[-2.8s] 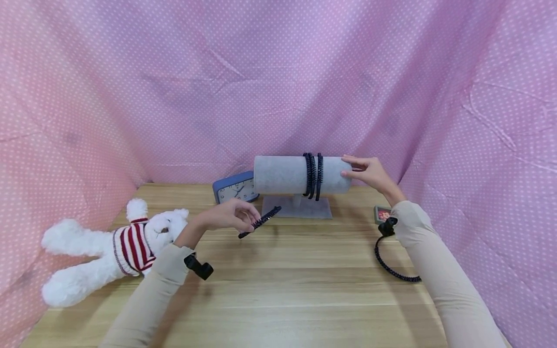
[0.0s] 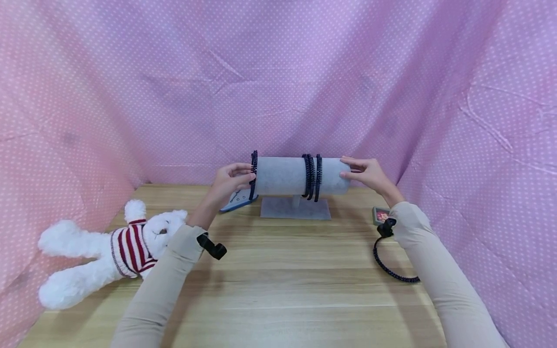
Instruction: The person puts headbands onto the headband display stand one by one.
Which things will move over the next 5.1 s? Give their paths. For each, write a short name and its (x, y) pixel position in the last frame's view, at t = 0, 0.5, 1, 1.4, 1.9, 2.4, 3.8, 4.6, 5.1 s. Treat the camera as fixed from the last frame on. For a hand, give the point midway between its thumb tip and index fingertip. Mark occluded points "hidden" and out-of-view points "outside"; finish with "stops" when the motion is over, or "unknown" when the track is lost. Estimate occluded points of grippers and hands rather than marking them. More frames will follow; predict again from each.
dark beaded headband: (254, 170) (258, 171) (256, 172) (256, 172) (256, 172) (256, 172) (259, 173) (270, 174) (281, 174)
left hand: (250, 171) (254, 172) (252, 170) (253, 174) (251, 171) (252, 166) (258, 167) (270, 169) (281, 170)

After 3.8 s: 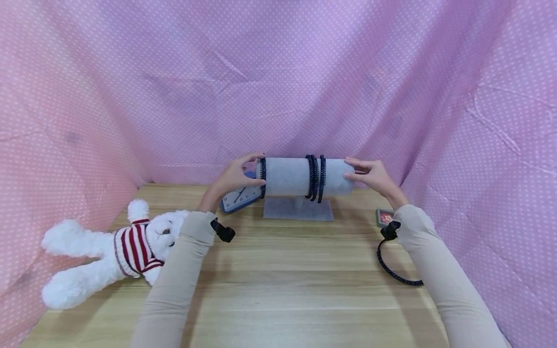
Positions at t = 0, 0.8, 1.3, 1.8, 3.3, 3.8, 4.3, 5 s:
dark beaded headband: (263, 174) (274, 175) (285, 175) (291, 175) (302, 175) stops
left hand: (262, 168) (274, 170) (285, 171) (292, 171) (303, 172) stops

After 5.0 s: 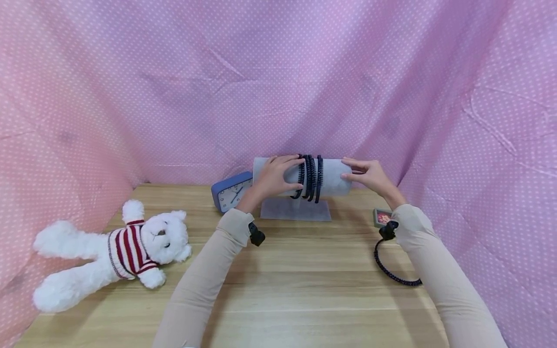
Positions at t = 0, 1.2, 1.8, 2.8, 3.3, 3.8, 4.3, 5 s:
dark beaded headband: (390, 274) (390, 274) (390, 274) (396, 275) (388, 271) (371, 269) (359, 262) (351, 253)
left hand: (302, 173) (302, 176) (339, 203) (376, 259) (369, 263) (354, 264) (346, 263) (342, 260)

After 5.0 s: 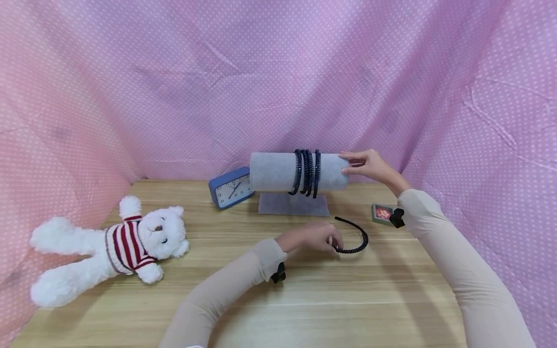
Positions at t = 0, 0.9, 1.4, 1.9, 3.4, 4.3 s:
dark beaded headband: (348, 248) (328, 228) (308, 220) (282, 214) (225, 182) (240, 166)
left hand: (340, 256) (323, 233) (304, 224) (276, 216) (215, 182) (233, 166)

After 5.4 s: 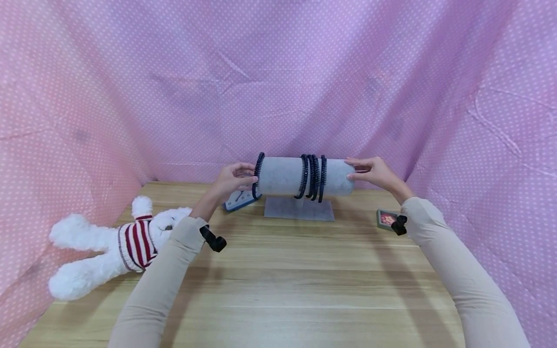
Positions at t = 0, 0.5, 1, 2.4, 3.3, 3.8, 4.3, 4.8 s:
dark beaded headband: (258, 172) (258, 173) (260, 174) (269, 174) (281, 176) (287, 176) (291, 176) (294, 175)
left hand: (253, 174) (255, 167) (259, 167) (269, 168) (282, 170) (289, 170) (293, 170) (297, 171)

